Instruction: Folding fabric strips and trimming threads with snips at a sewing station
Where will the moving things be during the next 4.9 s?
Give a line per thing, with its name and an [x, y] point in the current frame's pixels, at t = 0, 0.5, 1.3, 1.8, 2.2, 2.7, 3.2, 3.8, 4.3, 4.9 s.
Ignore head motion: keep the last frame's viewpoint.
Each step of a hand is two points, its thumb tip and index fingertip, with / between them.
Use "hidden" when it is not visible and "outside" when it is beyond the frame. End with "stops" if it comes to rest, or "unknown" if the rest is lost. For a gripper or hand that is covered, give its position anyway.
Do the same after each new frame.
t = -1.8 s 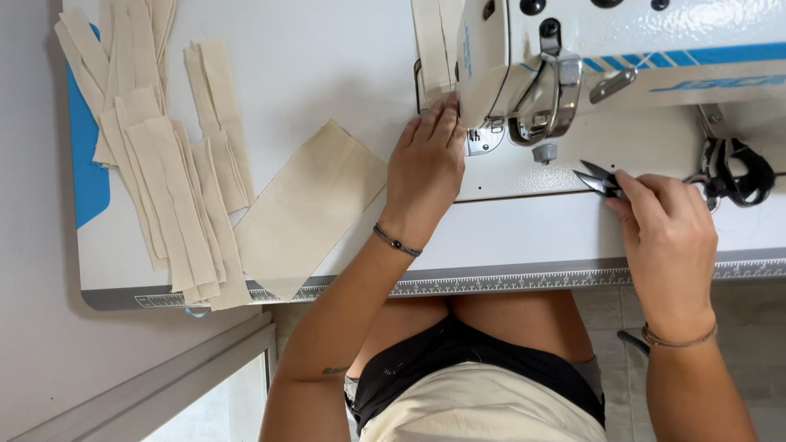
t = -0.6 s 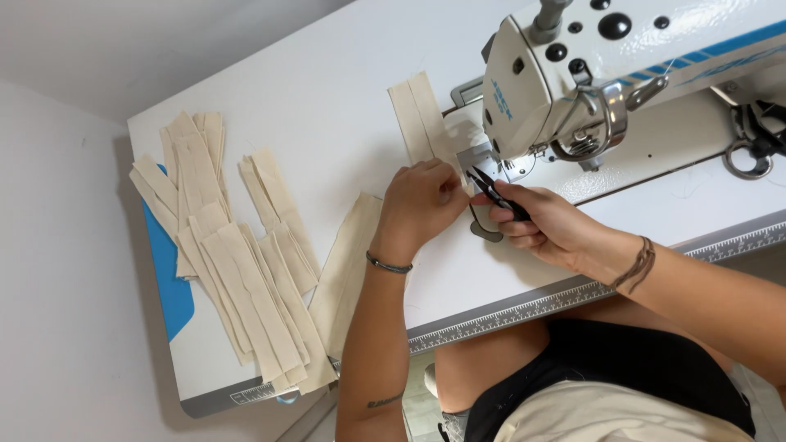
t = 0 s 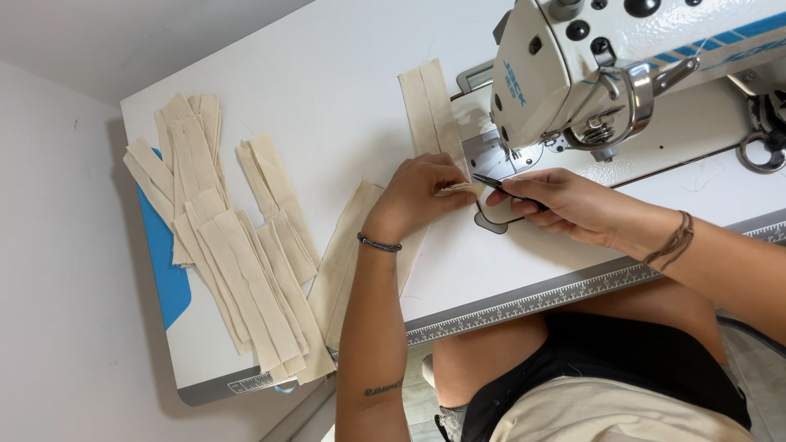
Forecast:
black thread snips: [504, 188] [500, 191] [583, 210] [555, 284] [561, 274] [530, 302] [522, 309] [546, 340] [579, 365] [590, 251]
narrow folded beige fabric strip: [437, 138] [438, 139] [457, 184] [476, 224] [476, 226] [474, 229] [472, 227] [491, 284] [513, 292] [533, 326]
left hand: [473, 199]/[468, 195] [474, 198]/[468, 195] [491, 203]/[474, 242] [532, 355]/[511, 346] [510, 322]/[485, 313] [507, 324]/[502, 325] [508, 325]/[507, 328] [436, 353]/[430, 366] [521, 267]/[469, 246] [541, 316]/[518, 286]
right hand: [505, 182]/[497, 203] [505, 189]/[496, 209] [569, 220]/[555, 203] [543, 303]/[524, 273] [572, 293]/[551, 263] [540, 306]/[530, 289] [529, 294]/[522, 294] [549, 361]/[536, 319] [587, 390]/[559, 351] [549, 277]/[553, 272]

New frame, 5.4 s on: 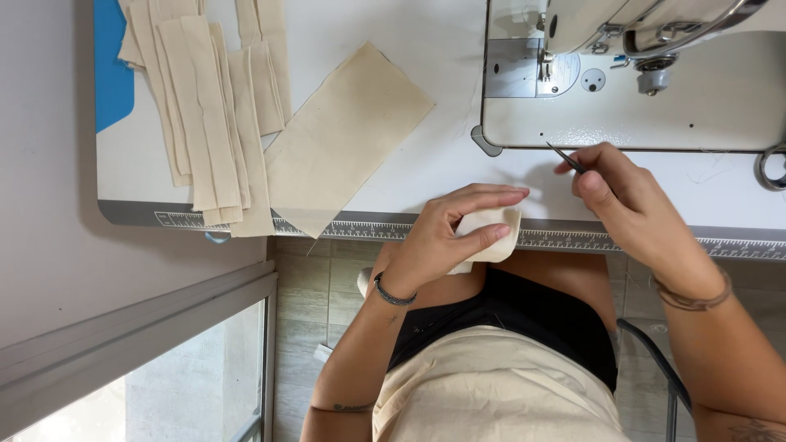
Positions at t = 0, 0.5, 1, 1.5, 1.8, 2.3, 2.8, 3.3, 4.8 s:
black thread snips: [574, 163] [569, 200] [565, 200] [566, 199] [573, 195] [586, 170] [586, 184] [574, 200] [571, 194]
narrow folded beige fabric strip: [491, 236] [510, 222] [510, 219] [514, 218] [515, 218] [513, 221] [510, 214] [511, 213] [504, 213]
left hand: [510, 230]/[525, 200] [532, 228]/[547, 190] [531, 226]/[546, 184] [533, 224]/[544, 177] [531, 228]/[539, 167] [526, 233]/[494, 130] [527, 220]/[507, 138] [528, 218]/[513, 143] [523, 207]/[503, 140]
right hand: [586, 174]/[568, 173] [564, 207]/[553, 212] [560, 208]/[548, 208] [559, 207]/[559, 212] [542, 215]/[527, 197] [556, 173]/[543, 171] [583, 188]/[575, 187] [567, 207]/[572, 209] [570, 204]/[575, 193]

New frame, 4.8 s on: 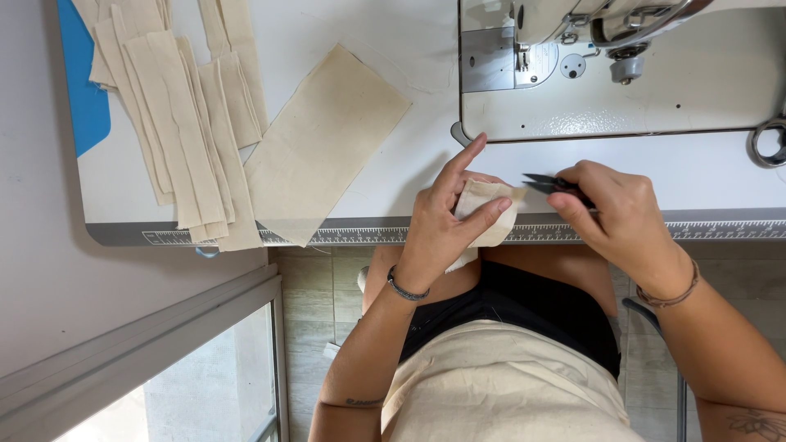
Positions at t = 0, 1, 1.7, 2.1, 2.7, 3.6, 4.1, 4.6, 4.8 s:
black thread snips: [559, 187] [564, 168] [611, 137] stops
narrow folded beige fabric strip: [486, 214] [479, 215] [488, 217] [487, 220] [528, 167] [181, 86] stops
wide beige fabric rectangle: [324, 144] [324, 144] [324, 144] [324, 144] [324, 144] [326, 159] [295, 233] [197, 250] [209, 246]
left hand: [507, 205]/[482, 137] [491, 195]/[464, 133] [477, 181]/[453, 144] [470, 180]/[468, 171] [483, 242]/[473, 216] [307, 200]/[266, 160] [229, 254]/[239, 255] [137, 314]/[170, 320] [151, 306]/[169, 296]
right hand: [556, 198]/[562, 185] [555, 182]/[567, 166] [703, 154]/[687, 173] [565, 245]/[587, 187] [533, 171]/[545, 160] [385, 238]/[368, 155] [397, 255]/[375, 164] unknown

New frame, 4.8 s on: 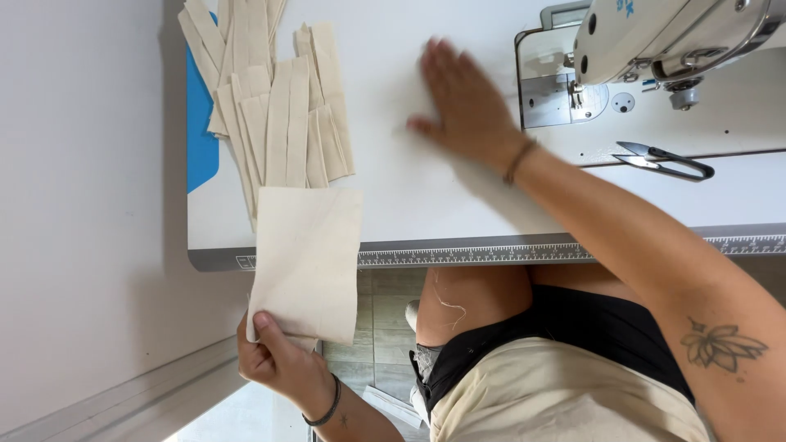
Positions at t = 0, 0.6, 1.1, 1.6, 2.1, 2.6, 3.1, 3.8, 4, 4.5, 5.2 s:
wide beige fabric rectangle: [306, 264] [437, 210] [486, 205] [513, 195] [515, 205] [514, 207] [549, 227] [558, 218] [553, 213] [556, 210] [550, 207]
left hand: [258, 315]/[270, 308] [431, 282]/[416, 252] [519, 258]/[509, 228] [520, 202]/[501, 173] [493, 152]/[503, 147] [534, 177]/[520, 140] [578, 209]/[574, 152] [586, 193]/[574, 142] [588, 192]/[570, 134] [590, 193]/[576, 138] [570, 147]/[567, 112]
right hand: [411, 124]/[429, 58] [503, 255]/[437, 244] [496, 182]/[509, 186] [582, 248]/[603, 225] [589, 246]/[580, 239] [565, 279]/[558, 272] [579, 234]/[581, 174] [593, 191]/[588, 150] [587, 192]/[584, 144] [585, 193]/[578, 139] [581, 193]/[575, 134]

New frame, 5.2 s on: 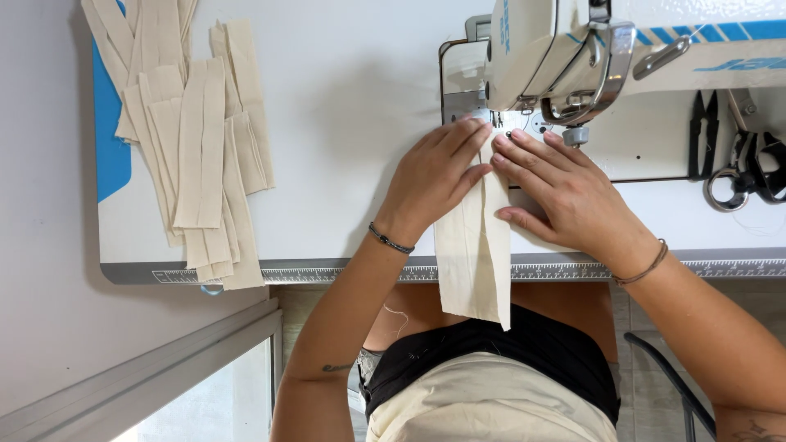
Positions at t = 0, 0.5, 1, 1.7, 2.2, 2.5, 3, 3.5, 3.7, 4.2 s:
wide beige fabric rectangle: [474, 223] [475, 221] [472, 232] [475, 216] [474, 215] [473, 214] [474, 211] stops
left hand: [492, 163]/[489, 128] [507, 156]/[488, 114] [510, 196]/[492, 153] [504, 178]/[498, 127] [505, 178]/[496, 127] [505, 180]/[492, 131] [504, 179]/[491, 130] [489, 264]/[494, 236] [484, 264]/[490, 239] [422, 243]/[415, 225]
right hand: [498, 213]/[493, 153] [497, 213]/[498, 161] [495, 216]/[496, 161] [497, 201]/[499, 147] [496, 198]/[498, 149] [496, 197]/[496, 146] [495, 198]/[498, 147] [502, 287]/[498, 274] [497, 299]/[497, 294] [507, 302]/[499, 295]

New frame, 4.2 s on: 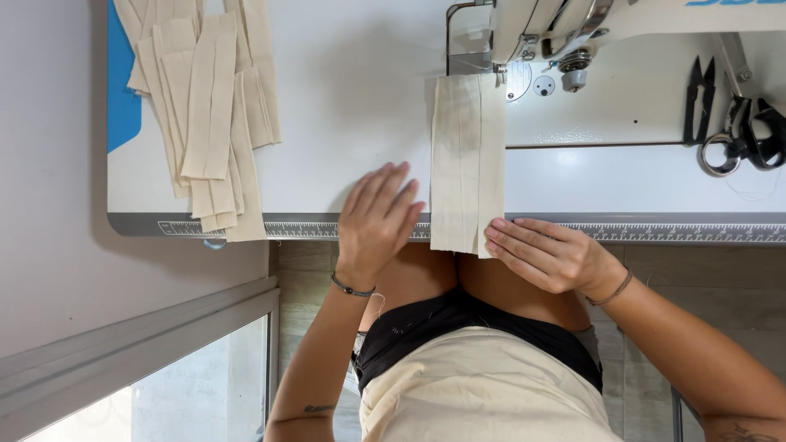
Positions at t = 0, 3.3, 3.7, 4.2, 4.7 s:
wide beige fabric rectangle: [468, 165] [470, 162] [470, 153] [469, 150] [468, 137]
left hand: [422, 199]/[416, 182] [516, 131]/[506, 92] [509, 159]/[512, 122] [506, 159]/[511, 119] [507, 142]/[510, 104]
right hand: [501, 253]/[495, 249] [643, 197]/[651, 175] [501, 225]/[494, 219] [497, 226]/[493, 217] [496, 224]/[495, 200]

